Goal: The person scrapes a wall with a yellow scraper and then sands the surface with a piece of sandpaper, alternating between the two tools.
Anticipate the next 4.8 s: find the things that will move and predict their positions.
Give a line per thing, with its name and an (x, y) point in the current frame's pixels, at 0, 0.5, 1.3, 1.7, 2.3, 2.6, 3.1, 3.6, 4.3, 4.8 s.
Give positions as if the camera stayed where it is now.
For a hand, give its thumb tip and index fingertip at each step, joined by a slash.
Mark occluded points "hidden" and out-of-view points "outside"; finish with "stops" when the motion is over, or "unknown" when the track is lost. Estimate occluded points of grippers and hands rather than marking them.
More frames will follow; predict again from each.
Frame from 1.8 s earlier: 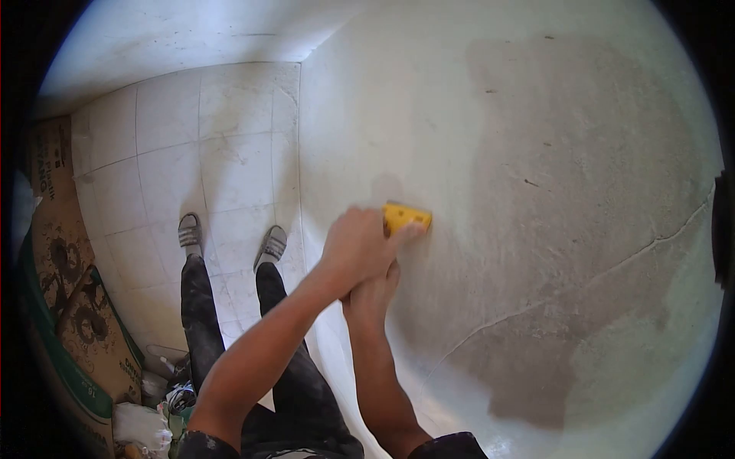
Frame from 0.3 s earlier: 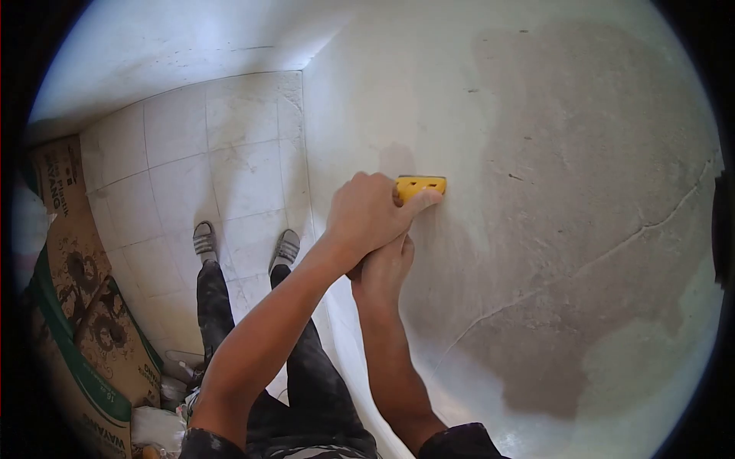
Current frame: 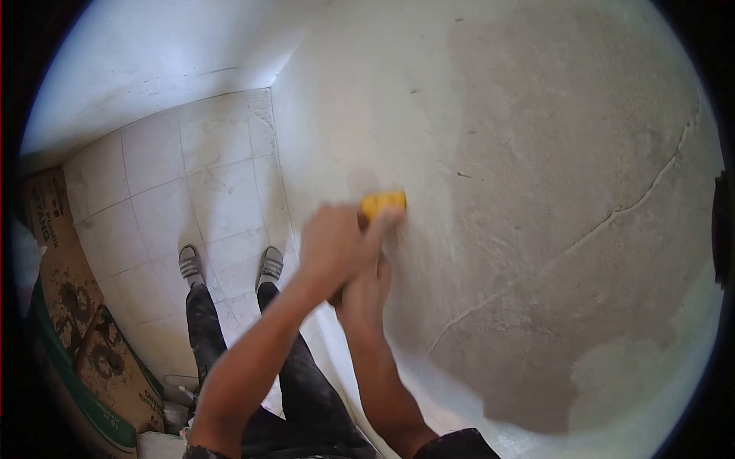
yellow scraper: (382, 205) (387, 239) (368, 262) (365, 244) (363, 221) (382, 266) (383, 274) (375, 226) (398, 214) (408, 238)
brown folded sandpaper: (335, 297) hidden hidden hidden (322, 297) (323, 299) (324, 302) (326, 305) (338, 302) (349, 327)
left hand: (397, 218)/(358, 240) (401, 246)/(357, 265) (378, 265)/(345, 280) (378, 256)/(341, 274) (373, 233)/(342, 255) (392, 266)/(353, 284) (394, 276)/(355, 291) (392, 244)/(346, 266) (415, 233)/(363, 251) (421, 241)/(370, 261)
right hand: (371, 237)/(348, 234) (383, 259)/(352, 259) (356, 279)/(337, 271) (351, 266)/(331, 262) (350, 253)/(330, 252) (366, 282)/(345, 275) (367, 286)/(345, 280) (362, 260)/(339, 253) (384, 252)/(348, 262) (394, 261)/(361, 265)

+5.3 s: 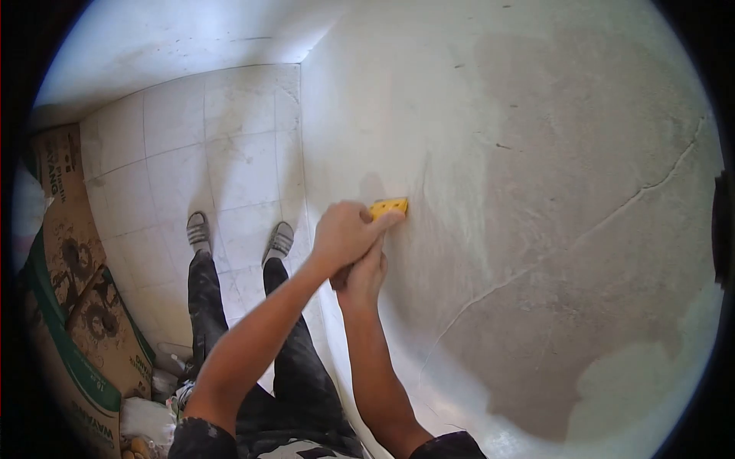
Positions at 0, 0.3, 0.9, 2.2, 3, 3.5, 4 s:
yellow scraper: (387, 210) (385, 218) (386, 262) (386, 235) (392, 258) (393, 239) (391, 261)
brown folded sandpaper: (340, 279) (343, 286) (342, 317) (337, 292) (340, 313) (343, 297) (344, 314)
left hand: (402, 233)/(369, 250) (396, 226)/(369, 250) (388, 263)/(367, 272) (391, 251)/(364, 260) (397, 260)/(366, 266) (397, 257)/(369, 266) (396, 262)/(366, 273)
right hand: (382, 241)/(356, 236) (377, 242)/(346, 244) (383, 270)/(354, 261) (381, 260)/(352, 253) (392, 268)/(358, 256) stops

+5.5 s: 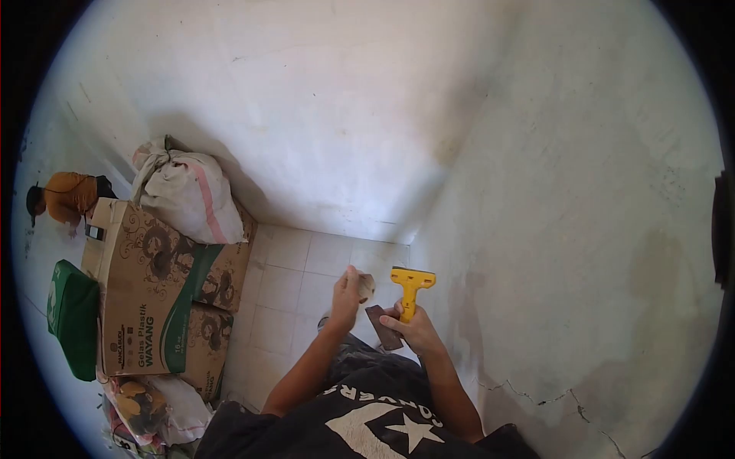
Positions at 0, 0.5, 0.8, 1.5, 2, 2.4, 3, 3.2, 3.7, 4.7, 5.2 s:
yellow scraper: (411, 288) (437, 273) (404, 268) (397, 344) (388, 382) (387, 389) (380, 390) (375, 403) (376, 407) (379, 406) (381, 412)
brown folded sandpaper: (384, 327) (387, 288) (361, 277) (387, 299) (422, 305) (431, 326) (414, 342) (428, 359) (409, 350) (426, 337) (416, 356)
crumpled beige sandpaper scrap: (365, 286) (364, 275) (354, 281) (386, 303) hidden hidden hidden hidden hidden hidden hidden
left hand: (350, 265)/(367, 277) (366, 267)/(376, 276) (355, 276)/(354, 287) (385, 300)/(385, 301) (431, 320)/(428, 310) (430, 338)/(431, 328) (425, 348)/(426, 337) (427, 367)/(428, 354) (424, 357)/(423, 346) (426, 353)/(425, 339) (422, 366)/(421, 352)
right hand: (384, 317)/(400, 313) (404, 285)/(415, 290) (378, 276)/(383, 286) (388, 353)/(393, 357) (390, 388)/(395, 386) (389, 396)/(394, 389) (383, 396)/(388, 388) (373, 407)/(383, 403) (375, 412)/(384, 407) (380, 410)/(389, 405) (380, 416)/(389, 412)

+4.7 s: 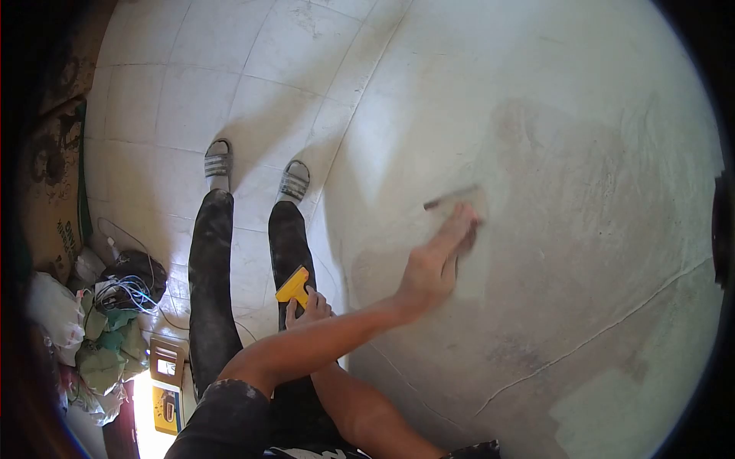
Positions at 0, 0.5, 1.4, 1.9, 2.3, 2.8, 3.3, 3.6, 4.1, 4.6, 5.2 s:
brown folded sandpaper: (457, 204) (402, 225) (430, 207) (436, 173) (438, 166) (435, 192) (426, 198) (417, 201) (423, 206) (419, 177) (425, 209)
left hand: (439, 248)/(453, 211) (408, 255)/(419, 224) (416, 238)/(435, 215) (430, 206)/(451, 181) (437, 203)/(452, 174) (434, 228)/(442, 194) (423, 238)/(449, 197) (417, 240)/(449, 190) (422, 244)/(447, 214) (424, 227)/(451, 190) (431, 241)/(458, 202)

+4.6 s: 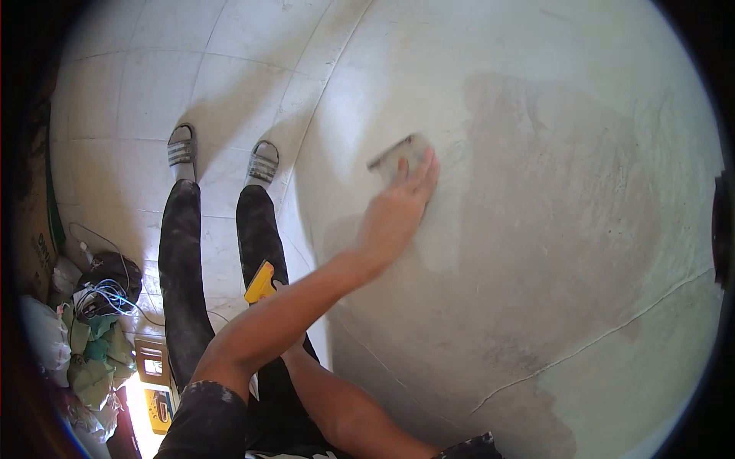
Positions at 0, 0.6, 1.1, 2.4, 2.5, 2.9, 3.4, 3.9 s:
brown folded sandpaper: (400, 157) (407, 193) (412, 180) (399, 163) (402, 192) (396, 184) (398, 196) (394, 199)
left hand: (406, 212)/(437, 172) (414, 228)/(445, 185) (413, 223)/(445, 179) (408, 222)/(432, 178) (408, 231)/(431, 188) (408, 227)/(428, 187) (407, 230)/(427, 187) (403, 233)/(422, 189)

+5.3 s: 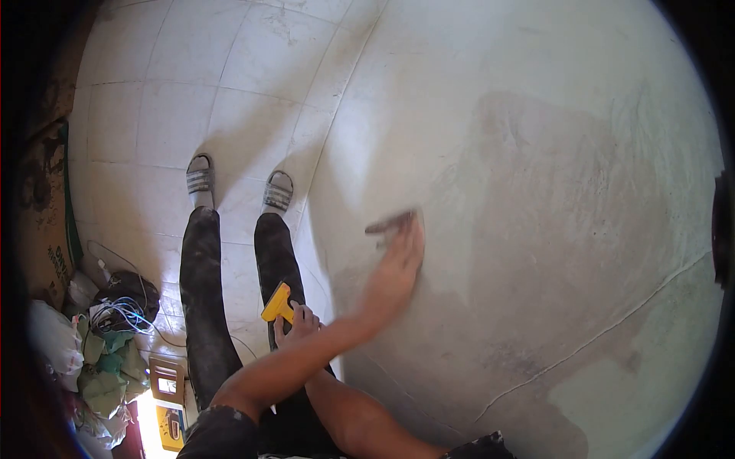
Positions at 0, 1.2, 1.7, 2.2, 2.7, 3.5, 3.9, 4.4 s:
brown folded sandpaper: (394, 227) (396, 228) (388, 199) (382, 257) (376, 203) (381, 220) (381, 181) (417, 169)
left hand: (405, 258)/(416, 217) (400, 257)/(419, 215) (391, 252)/(408, 209) (384, 280)/(401, 239) (377, 256)/(395, 215) (380, 263)/(404, 226) (382, 229)/(402, 190) (412, 230)/(439, 190)

